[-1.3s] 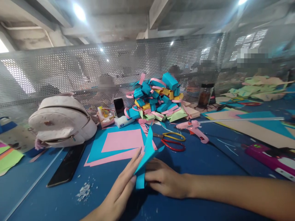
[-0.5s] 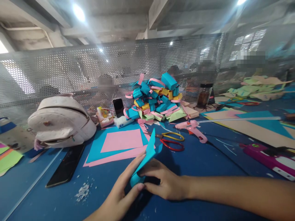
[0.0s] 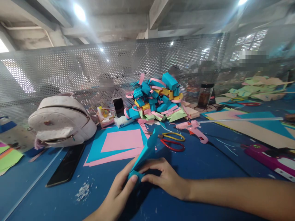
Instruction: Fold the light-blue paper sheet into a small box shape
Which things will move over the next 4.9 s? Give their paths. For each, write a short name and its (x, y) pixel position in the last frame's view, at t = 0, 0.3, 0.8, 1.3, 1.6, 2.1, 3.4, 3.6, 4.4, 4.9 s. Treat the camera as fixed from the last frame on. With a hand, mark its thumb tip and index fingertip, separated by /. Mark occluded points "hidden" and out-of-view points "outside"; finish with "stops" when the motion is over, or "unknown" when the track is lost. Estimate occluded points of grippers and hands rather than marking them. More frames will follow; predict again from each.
light-blue folded paper sheet: (143, 159) (143, 156) (140, 151) (143, 151) (144, 150) (143, 149) (144, 148) (143, 146) (142, 145) (141, 142)
left hand: (136, 175)/(139, 158) (134, 173)/(137, 158) (134, 178)/(139, 171) (133, 175)/(139, 177) (133, 175)/(138, 178) (130, 177)/(135, 180) (131, 178)/(137, 181) (130, 175)/(136, 177) (135, 172)/(135, 179) (129, 168)/(132, 173)
right hand: (140, 180)/(137, 175) (140, 178)/(139, 174) (142, 183)/(140, 180) (142, 182)/(141, 181) (141, 181)/(141, 180) (140, 185)/(141, 180) (142, 180)/(144, 182) (139, 181)/(140, 176) (143, 174)/(143, 175) (143, 166)/(143, 166)

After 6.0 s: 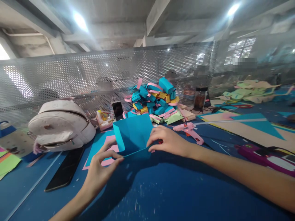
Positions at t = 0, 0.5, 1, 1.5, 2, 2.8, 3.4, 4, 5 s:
light-blue folded paper sheet: (134, 136) (133, 137) (138, 149) (141, 152) (140, 162) (142, 155) (147, 155) (145, 154) (144, 167)
left hand: (122, 155)/(122, 161) (126, 158)/(126, 164) (130, 164)/(126, 145) (132, 166)/(137, 158) (135, 175)/(137, 156) (139, 180)/(139, 156) (139, 183)/(142, 159) (138, 181)/(135, 154) (119, 157)/(122, 145)
right hand: (148, 151)/(148, 149) (147, 153)/(148, 154) (145, 166)/(138, 165) (141, 178)/(134, 168) (139, 178)/(131, 179) (139, 179)/(134, 182) (140, 183)/(131, 163) (140, 174)/(135, 166) (144, 170)/(141, 168)

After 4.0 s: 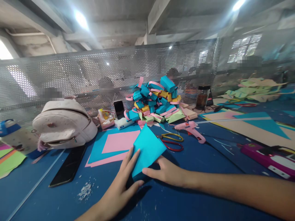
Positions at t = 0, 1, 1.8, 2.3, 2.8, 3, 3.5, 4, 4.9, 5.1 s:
light-blue folded paper sheet: (147, 152) (146, 165) (143, 145) (137, 146) (143, 150) (143, 153) (137, 154) (134, 156) (135, 159) (135, 160)
left hand: (140, 178)/(137, 152) (121, 155)/(124, 143) (125, 161)/(120, 139) (131, 164)/(132, 158) (128, 167)/(127, 156) (131, 171)/(132, 161) (130, 163)/(132, 149) (129, 160)/(129, 151) (137, 169)/(131, 154) (137, 165)/(129, 149)
right hand: (142, 170)/(137, 164) (146, 167)/(142, 165) (147, 156)/(144, 152) (148, 143)/(148, 138) (150, 162)/(143, 165) (148, 166)/(145, 169) (138, 160)/(130, 155) (140, 162)/(139, 157) (139, 159)/(140, 160) (141, 164)/(141, 162)

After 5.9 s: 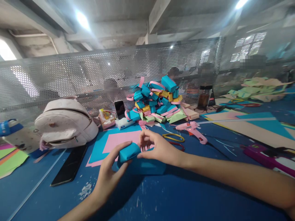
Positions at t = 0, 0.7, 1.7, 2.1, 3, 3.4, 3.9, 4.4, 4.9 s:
light-blue folded paper sheet: (141, 161) (145, 173) (146, 175) (145, 176) (146, 183) (150, 182) (143, 163) (143, 167) (143, 163)
left hand: (129, 159)/(130, 144) (130, 162)/(133, 153) (129, 165)/(135, 161) (129, 165)/(133, 158) (128, 165)/(133, 157) (129, 167)/(134, 160) (126, 162)/(132, 157) (128, 164)/(135, 158) (128, 161)/(117, 137)
right hand: (136, 159)/(141, 144) (138, 174)/(132, 164) (137, 174)/(131, 163) (136, 174)/(130, 165) (137, 174)/(128, 165) (136, 174)/(134, 166) (140, 157)/(138, 156) (137, 159)/(137, 158) (136, 146)/(138, 147)

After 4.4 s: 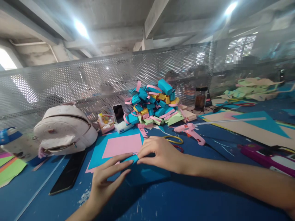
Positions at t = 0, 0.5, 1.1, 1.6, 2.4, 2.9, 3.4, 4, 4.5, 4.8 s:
light-blue folded paper sheet: (142, 171) (142, 168) (142, 169) (143, 171) (143, 168) (133, 160) (133, 160) (132, 160) (137, 162) (142, 162)
left hand: (127, 169)/(134, 162) (127, 165)/(116, 142) (127, 169)/(116, 144) (125, 174)/(117, 147) (134, 173)/(115, 143) (124, 166)/(123, 152) (124, 165)/(130, 154) (125, 165)/(123, 148) (127, 165)/(126, 150) (134, 171)/(125, 149)
right hand: (135, 164)/(136, 162) (135, 150)/(136, 151) (134, 151)/(137, 153) (134, 154)/(137, 154) (135, 154)/(138, 155) (137, 157)/(136, 158) (136, 160)/(137, 157) (136, 159)/(135, 158) (136, 157)/(135, 156) (137, 148)/(136, 146)

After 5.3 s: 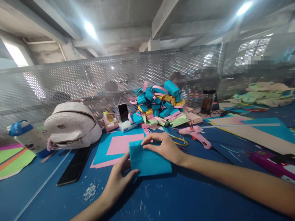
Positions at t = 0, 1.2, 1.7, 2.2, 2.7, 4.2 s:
light-blue folded paper sheet: (147, 160) (148, 164) (147, 162) (145, 161) (143, 157) (137, 174)
left hand: (138, 167)/(134, 148) (130, 165)/(129, 150) (128, 164)/(127, 150) (128, 161)/(125, 149) (133, 176)/(141, 171) (134, 171)/(123, 176)
right hand: (143, 145)/(143, 145) (180, 150)/(175, 149) (204, 141)/(205, 141) unknown

